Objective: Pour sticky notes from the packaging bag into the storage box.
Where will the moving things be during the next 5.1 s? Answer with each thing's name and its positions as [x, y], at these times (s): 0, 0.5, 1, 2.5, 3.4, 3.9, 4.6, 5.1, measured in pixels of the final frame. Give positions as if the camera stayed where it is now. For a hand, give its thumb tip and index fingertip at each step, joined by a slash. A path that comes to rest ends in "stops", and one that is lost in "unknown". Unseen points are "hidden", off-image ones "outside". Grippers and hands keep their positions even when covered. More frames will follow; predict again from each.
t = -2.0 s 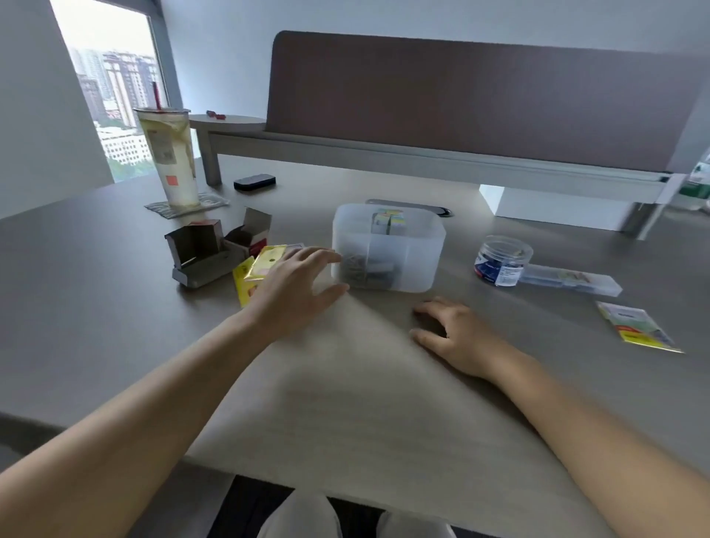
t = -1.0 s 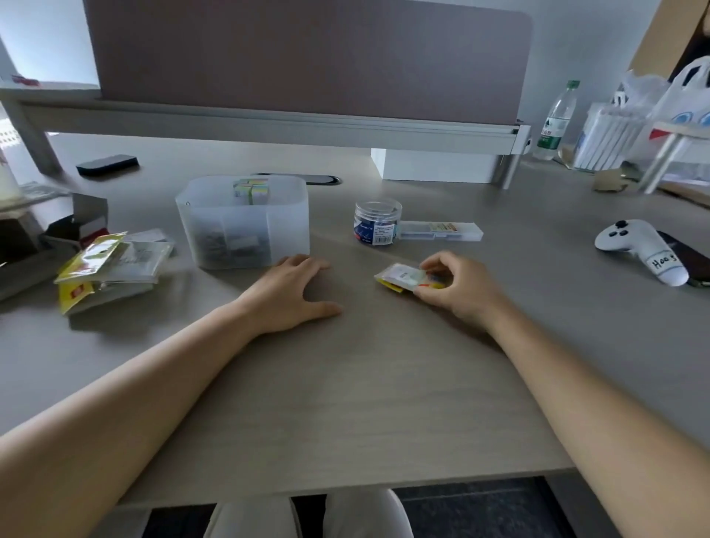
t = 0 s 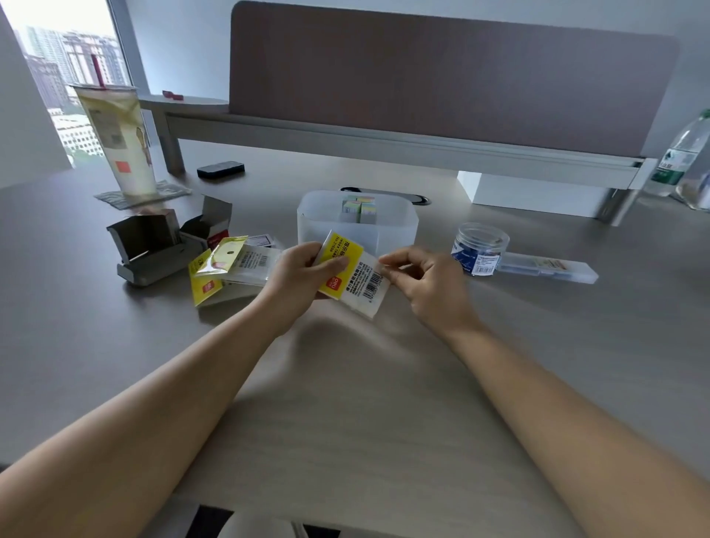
yellow and clear packaging bag: [353, 273] [343, 264] [352, 263] [327, 242] [306, 205] [318, 213] [316, 214] [308, 208]
multicolored sticky notes card: hidden hidden hidden [385, 241] [396, 180] [403, 201] [415, 183] [403, 200]
left hand: [346, 255]/[344, 263] [333, 246]/[333, 257] [347, 247]/[340, 263] [314, 233]/[319, 227] [295, 196]/[299, 190] [307, 202]/[310, 196] [304, 202]/[307, 195] [296, 198]/[299, 192]
right hand: [378, 266]/[374, 259] [390, 262]/[387, 264] [371, 264]/[390, 269] [400, 235]/[402, 242] [412, 171]/[404, 168] [415, 182]/[412, 183] [425, 172]/[421, 151] [408, 187]/[395, 160]

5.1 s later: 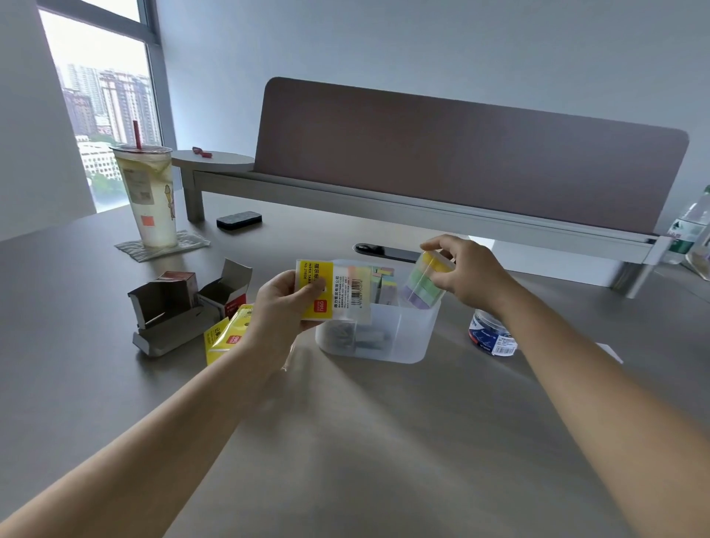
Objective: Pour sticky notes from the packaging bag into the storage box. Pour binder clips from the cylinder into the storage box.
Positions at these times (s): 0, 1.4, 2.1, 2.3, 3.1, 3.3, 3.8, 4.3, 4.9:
yellow and clear packaging bag: [333, 291] [279, 337] [283, 345] stops
multicolored sticky notes card: [425, 280] [405, 301] stops
clear jar with blue label: [493, 334] [493, 334] [493, 334] [493, 334] [471, 356] [443, 370] [410, 379] [422, 384] [417, 368]
round clear plastic lid: [489, 317] [489, 317] [489, 317] [489, 317] [480, 338] [452, 352] [423, 360] [432, 360] [438, 349]
left hand: [320, 277]/[324, 271] [269, 327]/[252, 309] [404, 418]/[397, 364] [444, 424]/[430, 375] [449, 413]/[426, 343] [457, 414]/[428, 339] [427, 436]/[404, 353] [433, 439]/[416, 353] [430, 435]/[417, 352]
right hand: [431, 268]/[419, 239] [372, 402]/[380, 367] [454, 413]/[457, 384] [509, 383]/[519, 351] [455, 363]/[483, 321] [429, 383]/[456, 331] [401, 374]/[423, 323] [409, 386]/[421, 322] [405, 362]/[420, 315]

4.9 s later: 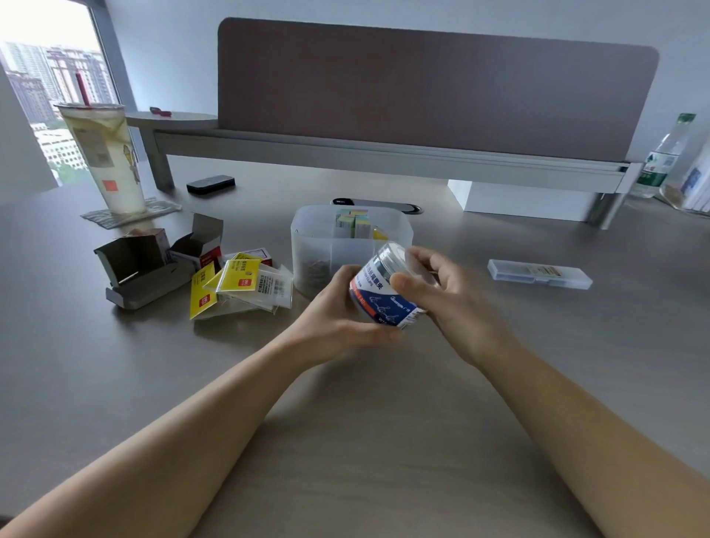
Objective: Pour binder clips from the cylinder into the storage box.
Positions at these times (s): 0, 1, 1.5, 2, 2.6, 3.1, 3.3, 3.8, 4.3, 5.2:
clear jar with blue label: [388, 287] [397, 297] [386, 299] [386, 303] [360, 293] [370, 288] [378, 263] [379, 181] [378, 175] [383, 182]
round clear plastic lid: [407, 266] [411, 275] [399, 282] [400, 285] [427, 314] [425, 329] stops
colorful binder clips: hidden hidden hidden hidden [363, 286] [375, 282] [384, 258] [384, 180] [380, 177] [384, 184]
left hand: [402, 343]/[389, 276] [406, 349]/[394, 279] [406, 344]/[381, 281] [399, 345]/[380, 283] [374, 333]/[357, 274] [376, 325]/[367, 269] [385, 295]/[381, 242] [379, 181]/[372, 167] [377, 177]/[368, 155] [374, 199]/[375, 157]
right hand: [373, 277]/[391, 243] [384, 291]/[394, 239] [386, 314]/[386, 239] [376, 310]/[398, 232] [410, 338]/[414, 285] [406, 273]/[399, 254] [411, 253]/[398, 246] [419, 189]/[416, 183] [399, 176]/[394, 174] [389, 204]/[399, 172]

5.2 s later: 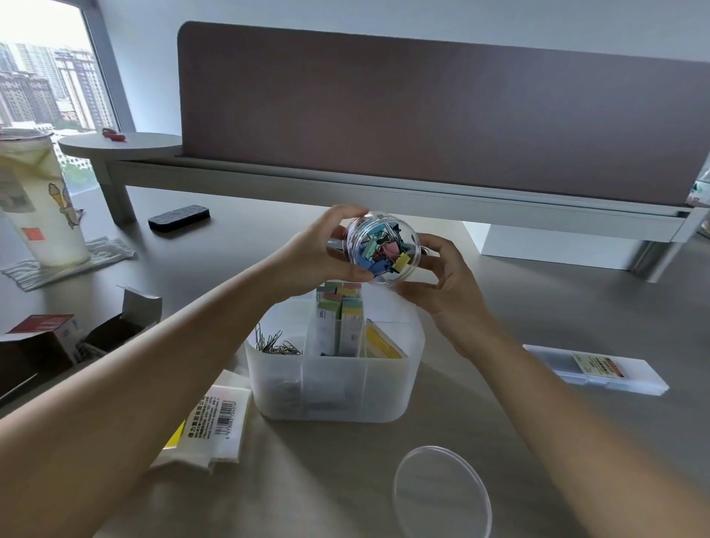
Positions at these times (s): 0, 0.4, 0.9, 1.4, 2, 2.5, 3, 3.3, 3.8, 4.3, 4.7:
colorful binder clips: [384, 251] [387, 252] [385, 259] [385, 257] [387, 261] [390, 261] [387, 258] [386, 261] [386, 273] [387, 268] [384, 264]
left hand: [369, 272]/[372, 212] [373, 272]/[377, 211] [369, 274]/[377, 210] [370, 270]/[375, 207] [369, 273]/[380, 203] [370, 271]/[373, 207] [368, 269]/[371, 202] [366, 270]/[362, 200] [367, 272]/[366, 211] [367, 271]/[364, 206] [364, 264]/[357, 202]

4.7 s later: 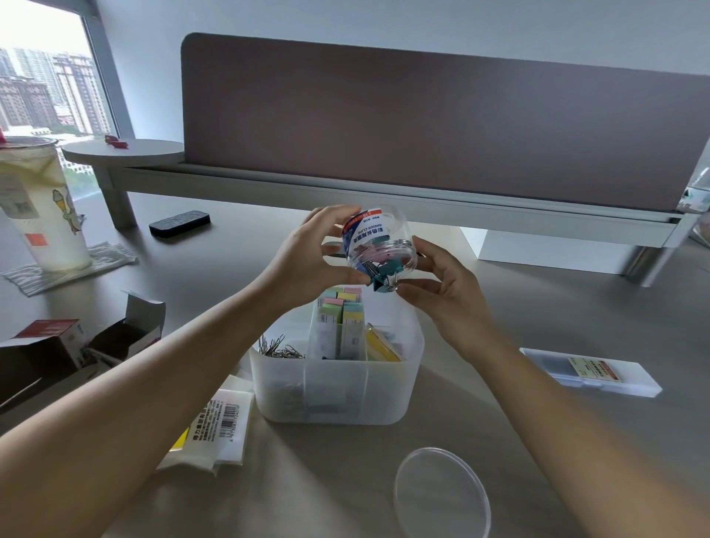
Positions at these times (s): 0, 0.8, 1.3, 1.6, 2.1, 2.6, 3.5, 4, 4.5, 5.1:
clear jar with blue label: [378, 243] [386, 247] [388, 245] [385, 250] [383, 246] [385, 257] [383, 253] [384, 250] stops
colorful binder clips: [384, 270] [385, 267] [386, 268] [383, 270] [385, 273] [387, 277] [385, 277] [385, 273] [383, 284] [384, 317]
left hand: [364, 269]/[358, 209] [369, 277]/[371, 215] [370, 281]/[366, 223] [369, 284]/[364, 225] [373, 280]/[369, 221] [375, 293]/[372, 238] [368, 250]/[360, 242] [369, 249]/[363, 237] [369, 246]/[363, 236] [376, 257]/[368, 237]
right hand: [395, 278]/[401, 230] [400, 278]/[417, 243] [401, 275]/[418, 236] [399, 276]/[415, 239] [399, 257]/[415, 236] [398, 274]/[418, 245] [394, 273]/[409, 238] [384, 279]/[408, 234] [386, 290]/[406, 240] [406, 261]/[415, 243]

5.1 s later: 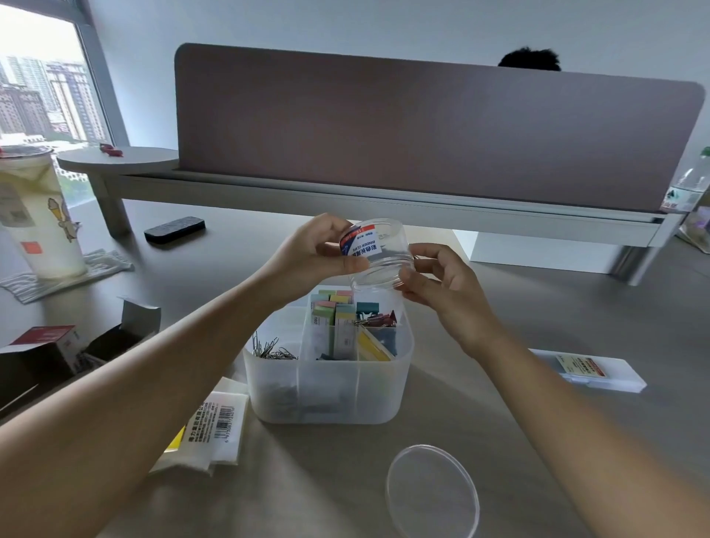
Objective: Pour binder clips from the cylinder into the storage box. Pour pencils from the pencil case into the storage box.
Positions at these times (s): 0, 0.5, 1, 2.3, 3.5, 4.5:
clear jar with blue label: [376, 251] [381, 246] [334, 426] [63, 481] [34, 404] [34, 404]
round clear plastic lid: [432, 494] [432, 494] [432, 494] [180, 515] [150, 413] [150, 413]
translucent plastic pencil case: [582, 369] [582, 369] [582, 369] [582, 369] [582, 369] [543, 386]
left hand: [367, 261]/[359, 241] [391, 248]/[372, 227] [316, 438]/[314, 434] outside [395, 525]/[377, 428] [462, 494]/[438, 429]
right hand: [396, 263]/[405, 246] [422, 237]/[412, 245] [410, 486]/[420, 409] outside/[178, 485] [446, 508]/[451, 446] [552, 411]/[561, 379]

